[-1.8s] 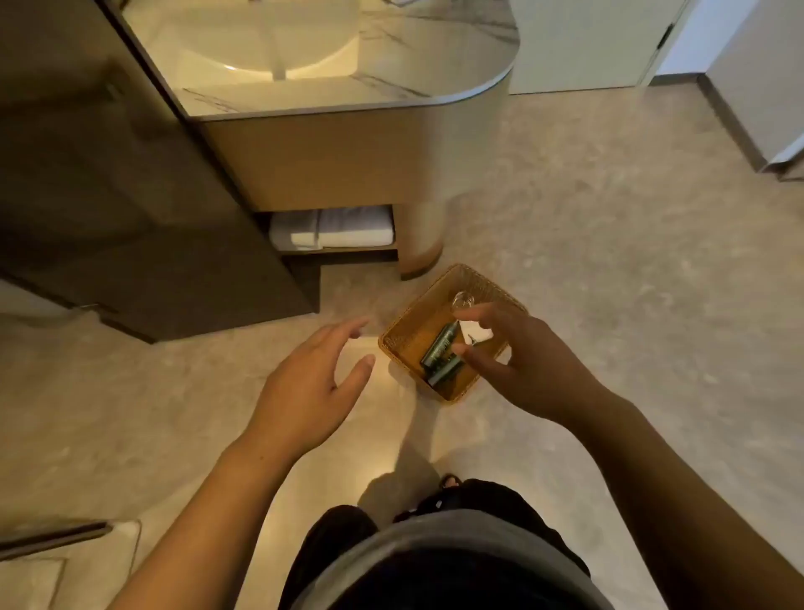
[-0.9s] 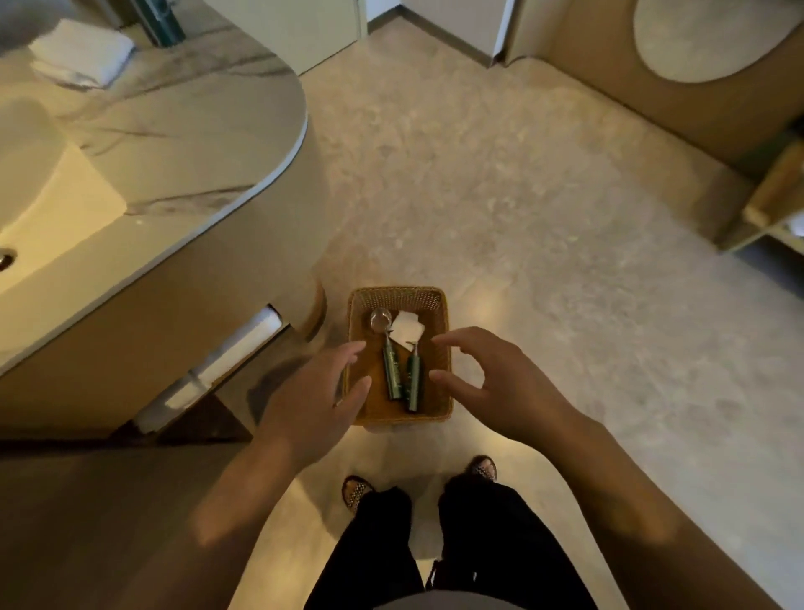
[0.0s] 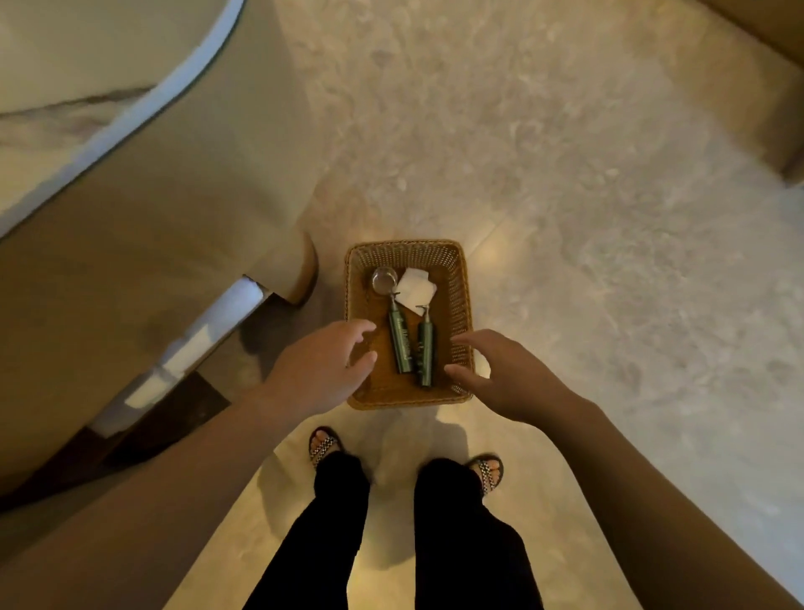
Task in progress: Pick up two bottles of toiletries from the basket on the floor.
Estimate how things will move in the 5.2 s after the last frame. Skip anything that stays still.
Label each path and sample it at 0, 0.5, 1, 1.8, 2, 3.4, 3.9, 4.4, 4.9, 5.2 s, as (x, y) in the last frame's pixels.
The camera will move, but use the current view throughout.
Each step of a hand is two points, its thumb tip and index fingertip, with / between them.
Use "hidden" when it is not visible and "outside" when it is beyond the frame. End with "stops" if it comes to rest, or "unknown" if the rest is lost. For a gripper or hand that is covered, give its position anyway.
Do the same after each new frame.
green shampoo pump bottle: (400, 337) (400, 337) (400, 337) (402, 341) (402, 341) (402, 354) (404, 355) (401, 355) stops
left hand: (378, 347)/(378, 317) (396, 331)/(395, 317) (398, 319)/(392, 315) (408, 339)/(396, 321) (408, 343)/(393, 322) (406, 342)/(398, 320) (413, 338)/(405, 317) (407, 337)/(400, 317) (404, 340)/(394, 317) (403, 340)/(391, 316)
right hand: (443, 363)/(448, 333) (420, 341)/(423, 321) (422, 327)/(427, 313) (419, 343)/(433, 323) (420, 344)/(434, 323) (417, 340)/(431, 317) stops

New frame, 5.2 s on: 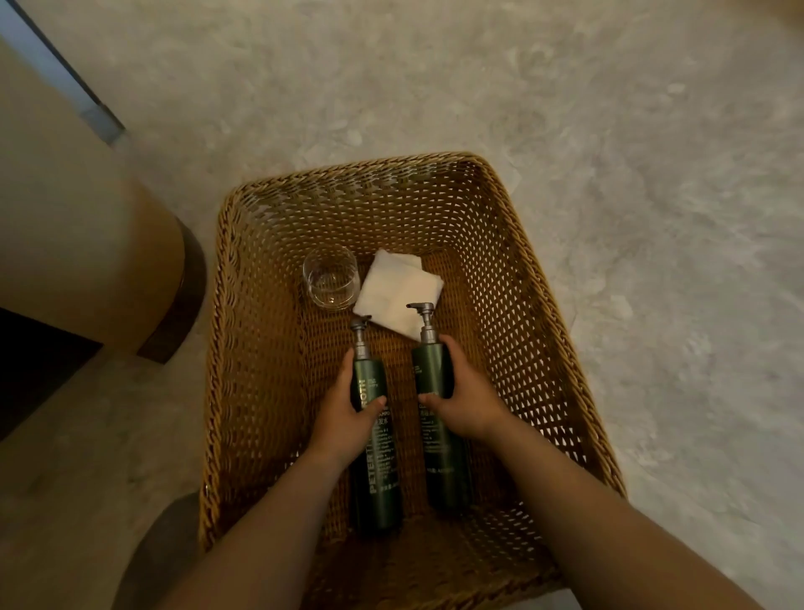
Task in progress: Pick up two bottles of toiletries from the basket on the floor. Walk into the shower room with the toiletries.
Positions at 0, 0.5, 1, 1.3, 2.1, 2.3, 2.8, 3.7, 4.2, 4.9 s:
green shampoo pump bottle: (374, 434) (340, 419) hidden hidden hidden hidden hidden hidden hidden hidden
left hand: (385, 397)/(352, 343) (370, 364)/(333, 280) unknown
right hand: (420, 395)/(437, 327) (410, 402)/(429, 292) unknown

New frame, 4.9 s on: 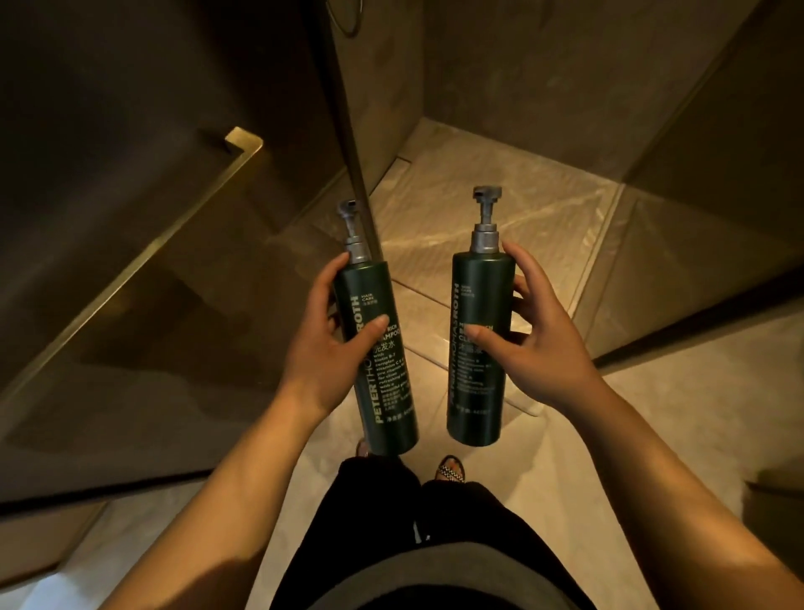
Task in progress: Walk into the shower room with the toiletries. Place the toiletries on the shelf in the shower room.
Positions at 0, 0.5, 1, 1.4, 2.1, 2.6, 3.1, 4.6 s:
green shampoo pump bottle: (378, 348) (421, 160) (517, 39) outside outside outside outside outside
green body cleanser pump bottle: (479, 340) (488, 148) (589, 28) outside outside outside outside outside
left hand: (383, 321)/(352, 253) (431, 144)/(413, 82) (525, 28)/outside outside outside outside outside outside
right hand: (466, 328)/(508, 237) (478, 147)/(512, 61) (578, 26)/outside outside outside outside outside outside

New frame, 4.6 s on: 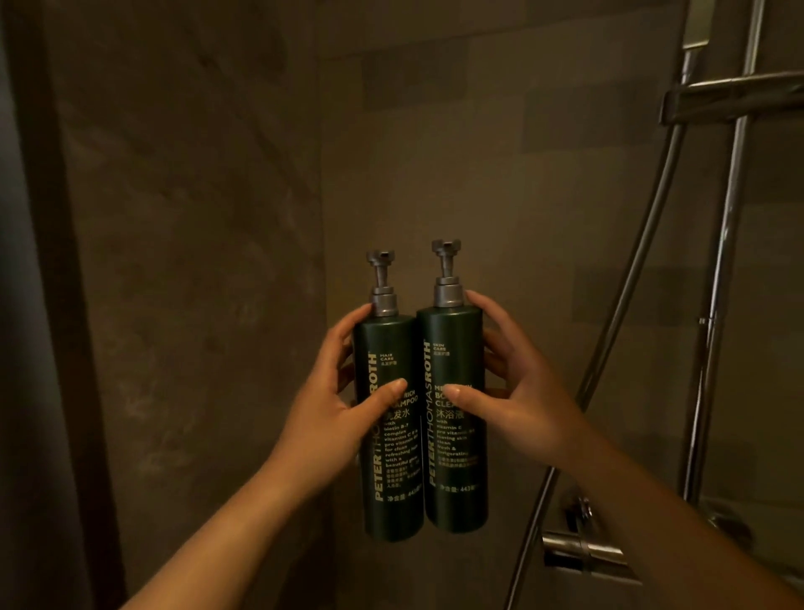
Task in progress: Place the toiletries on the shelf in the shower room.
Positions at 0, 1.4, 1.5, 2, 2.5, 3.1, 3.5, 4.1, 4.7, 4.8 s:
green shampoo pump bottle: (389, 415) (403, 364) (401, 365) (395, 367) (382, 357) stops
green body cleanser pump bottle: (452, 407) (446, 361) (444, 361) (439, 365) (423, 358) stops
left hand: (404, 387)/(376, 303) (411, 358)/(377, 296) (411, 356)/(373, 298) (400, 385)/(365, 323) (386, 368)/(359, 315) (388, 385)/(357, 329) (388, 386)/(355, 329) (387, 378)/(359, 326) stops
right hand: (442, 390)/(467, 292) (435, 366)/(460, 295) (432, 370)/(462, 299) (432, 402)/(462, 334) (417, 391)/(445, 330) (413, 400)/(446, 339) (413, 397)/(447, 338) (409, 398)/(441, 338) stops

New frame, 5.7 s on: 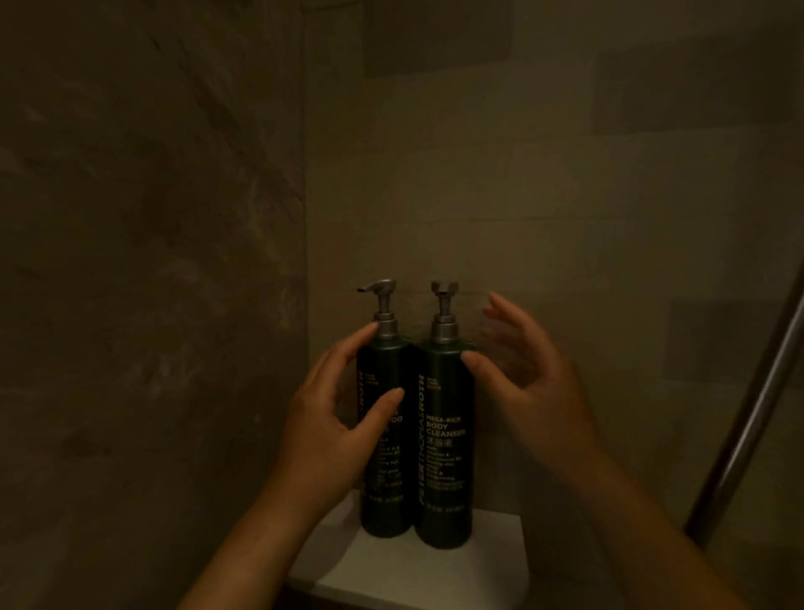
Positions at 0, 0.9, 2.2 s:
left hand: (400, 396)/(384, 323) (428, 391)/(428, 336) (441, 397)/(426, 340)
right hand: (467, 360)/(487, 291) (450, 293)/(436, 273) (443, 292)/(432, 275)

